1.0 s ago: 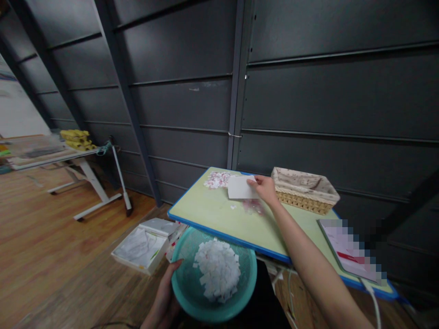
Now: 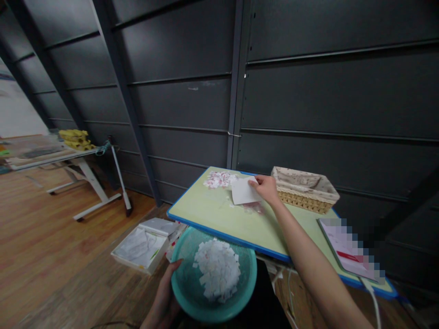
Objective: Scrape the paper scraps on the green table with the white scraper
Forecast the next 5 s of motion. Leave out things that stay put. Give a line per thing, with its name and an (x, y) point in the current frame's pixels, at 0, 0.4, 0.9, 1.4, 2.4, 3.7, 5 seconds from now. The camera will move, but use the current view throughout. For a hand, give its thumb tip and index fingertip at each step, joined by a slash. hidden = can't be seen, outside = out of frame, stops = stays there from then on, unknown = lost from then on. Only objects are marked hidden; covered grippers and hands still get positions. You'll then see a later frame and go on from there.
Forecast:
small white paper scraps: (232, 206) (231, 205) (231, 205) (226, 207) (224, 207) stops

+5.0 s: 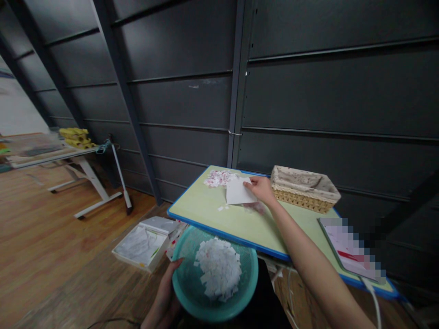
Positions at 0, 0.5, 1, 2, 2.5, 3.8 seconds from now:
white plastic scraper: (240, 191) (242, 194) (240, 195) (234, 199) (234, 192) (225, 205)
small white paper scraps: (223, 208) (223, 209) (223, 210) (218, 230) hidden hidden
right hand: (245, 183)/(244, 185) (246, 184)/(247, 189) (245, 186)/(247, 190) (238, 191)/(239, 191) (240, 185)/(241, 187) (231, 195)/(230, 195)

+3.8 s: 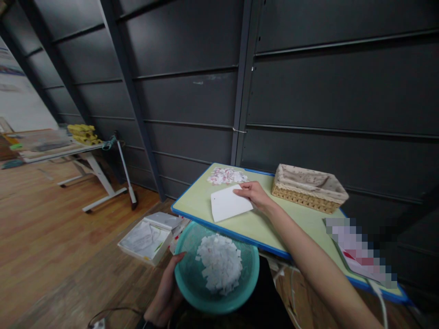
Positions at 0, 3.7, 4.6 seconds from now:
white plastic scraper: (229, 203) (240, 186) (244, 189)
teal plastic bowl of paper scraps: (217, 268) (229, 278) (221, 273)
left hand: (190, 255)/(195, 248) (202, 272)/(210, 270) (198, 263)/(201, 257)
right hand: (235, 193)/(234, 192) (248, 181)/(246, 181) (249, 184)/(252, 185)

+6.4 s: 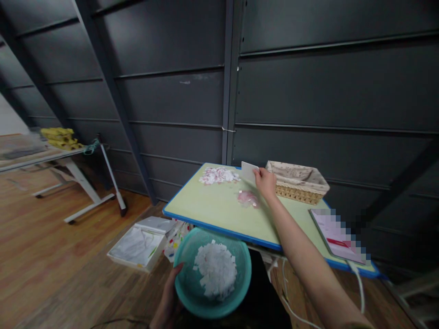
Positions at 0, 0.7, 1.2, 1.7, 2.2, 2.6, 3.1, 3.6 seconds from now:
white plastic scraper: (249, 174) (247, 175) (246, 176) (246, 177) (243, 179) (241, 181) (240, 181) (237, 185)
teal plastic bowl of paper scraps: (213, 272) (222, 283) stops
left hand: (188, 264)/(192, 259) (195, 275)/(200, 272) (195, 273)/(201, 270) (194, 273)/(200, 270) (194, 275)/(201, 272) (195, 275)/(202, 273) (195, 273)/(202, 270) (195, 271)/(202, 269)
right hand: (254, 171)/(254, 176) (254, 173)/(254, 176) (254, 173)/(254, 177) (253, 173)/(253, 178) (251, 173)/(252, 179) (249, 174)/(250, 182) (247, 175)/(249, 182) (244, 177)/(246, 184)

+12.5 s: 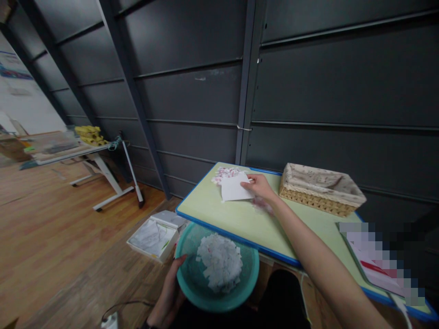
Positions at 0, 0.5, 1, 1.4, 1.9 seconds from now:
white plastic scraper: (235, 187) (229, 205) (252, 176) (249, 178) (245, 181)
right hand: (241, 184)/(241, 182) (236, 198)/(233, 194) (259, 172)/(260, 169) (256, 176)/(255, 173) (251, 178)/(249, 175)

